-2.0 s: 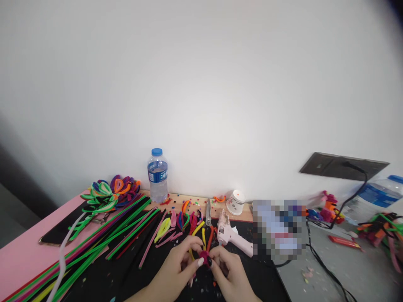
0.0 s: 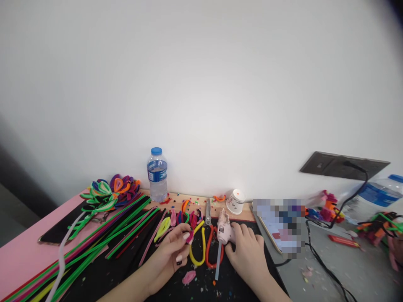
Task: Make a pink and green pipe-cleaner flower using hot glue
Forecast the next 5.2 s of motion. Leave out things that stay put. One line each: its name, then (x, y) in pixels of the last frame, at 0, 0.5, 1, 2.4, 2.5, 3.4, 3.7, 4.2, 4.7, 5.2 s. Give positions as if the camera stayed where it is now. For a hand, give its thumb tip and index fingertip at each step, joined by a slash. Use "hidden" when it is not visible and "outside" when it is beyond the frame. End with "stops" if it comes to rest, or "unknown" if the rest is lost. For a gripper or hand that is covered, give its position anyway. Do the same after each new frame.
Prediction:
magenta pipe-cleaner flower piece: (190, 237) (189, 239) (190, 240) (189, 239) (189, 238) (196, 245) (203, 257) (204, 259) stops
pale pink hot glue gun: (227, 232) (231, 245) (226, 253) (225, 247) (228, 240) (228, 230) (232, 233) stops
left hand: (190, 235)/(190, 231) (188, 238)/(190, 231) (189, 238)/(190, 230) (189, 238)/(190, 231) (189, 239)/(190, 231) (196, 241)/(195, 240) (203, 257)/(201, 245) (202, 262)/(203, 252) (205, 263)/(204, 259) (204, 262)/(203, 261)
right hand: (235, 242)/(232, 229) (225, 247)/(224, 249) (220, 261)/(215, 255) (222, 252)/(219, 251) (225, 244)/(222, 241) (228, 244)/(223, 233) (212, 265)/(210, 263) (215, 259)/(209, 261) (213, 258)/(206, 259) (212, 262)/(206, 264)

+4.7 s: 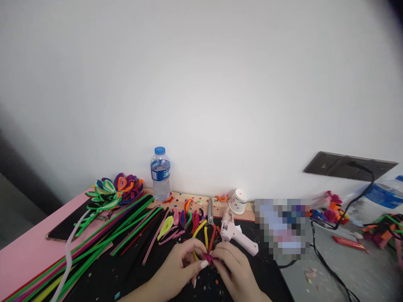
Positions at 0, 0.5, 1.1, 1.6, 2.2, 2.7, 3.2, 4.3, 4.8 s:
right hand: (216, 257)/(209, 258) (215, 261)/(209, 263) (215, 263)/(209, 262) (214, 265)/(209, 264) (215, 263)/(210, 264) (215, 264)/(208, 264) (216, 265)/(209, 262) (216, 265)/(209, 265) (217, 266)/(208, 267)

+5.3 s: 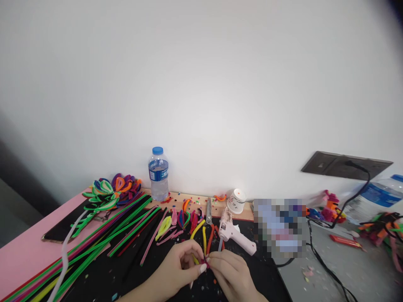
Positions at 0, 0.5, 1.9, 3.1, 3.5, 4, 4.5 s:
left hand: (206, 268)/(202, 263) (205, 270)/(203, 265) (204, 267)/(199, 252) stops

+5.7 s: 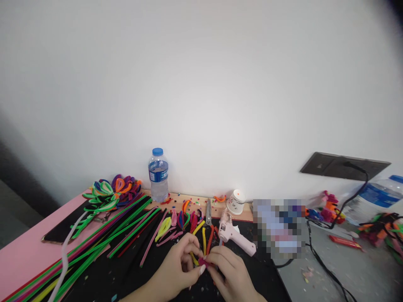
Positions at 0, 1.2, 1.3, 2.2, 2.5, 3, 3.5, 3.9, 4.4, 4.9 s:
magenta pipe-cleaner flower piece: (203, 262) (199, 251) (195, 249) (196, 244) (196, 240) stops
pale pink hot glue gun: (232, 233) (232, 233) (232, 233) (232, 233) (229, 231) (231, 230) (230, 237) (227, 241) stops
left hand: (203, 268)/(198, 252) (199, 248)/(191, 238) (197, 242)/(190, 235) (198, 239)/(190, 235) (197, 237)/(189, 233) (196, 237)/(189, 233) (195, 236)/(191, 234) (196, 239)/(192, 238) (196, 239)/(192, 238) (194, 237)/(191, 235)
right hand: (211, 263)/(204, 264) (219, 255)/(218, 273) (220, 255)/(216, 269) (228, 242)/(224, 245) (238, 242)/(234, 223) (236, 237)/(232, 228) (225, 244)/(225, 251) (221, 247)/(221, 249) (222, 246)/(220, 246) (221, 247)/(217, 245)

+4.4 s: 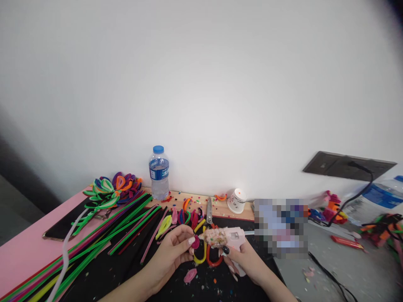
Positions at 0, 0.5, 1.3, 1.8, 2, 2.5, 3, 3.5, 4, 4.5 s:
pale pink hot glue gun: (228, 240) (228, 240) (227, 241) (227, 240) (227, 240) (227, 240) (227, 241) (226, 242) (233, 226) (234, 229)
right hand: (222, 246)/(221, 245) (222, 246)/(218, 243) (221, 248)/(216, 241) (221, 246)/(220, 248) (221, 247)/(219, 246) (221, 246)/(217, 242) (221, 248)/(217, 242) (221, 249)/(218, 245) (231, 232)/(228, 230) (241, 236)/(236, 225)

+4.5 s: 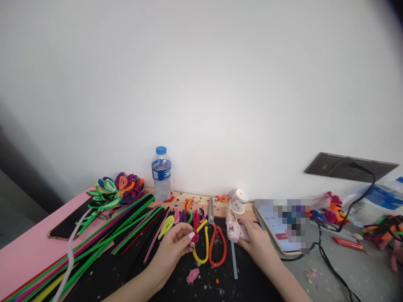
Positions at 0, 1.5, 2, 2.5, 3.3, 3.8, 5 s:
magenta pipe-cleaner flower piece: (195, 237) (194, 239) (194, 239) (196, 241) (198, 244) (203, 252) (201, 250)
green pipe cleaner: (137, 231) (137, 225) (149, 233) (170, 248) (243, 259) (238, 268) (220, 256)
right hand: (243, 236)/(238, 225) (138, 229)/(133, 230) unknown

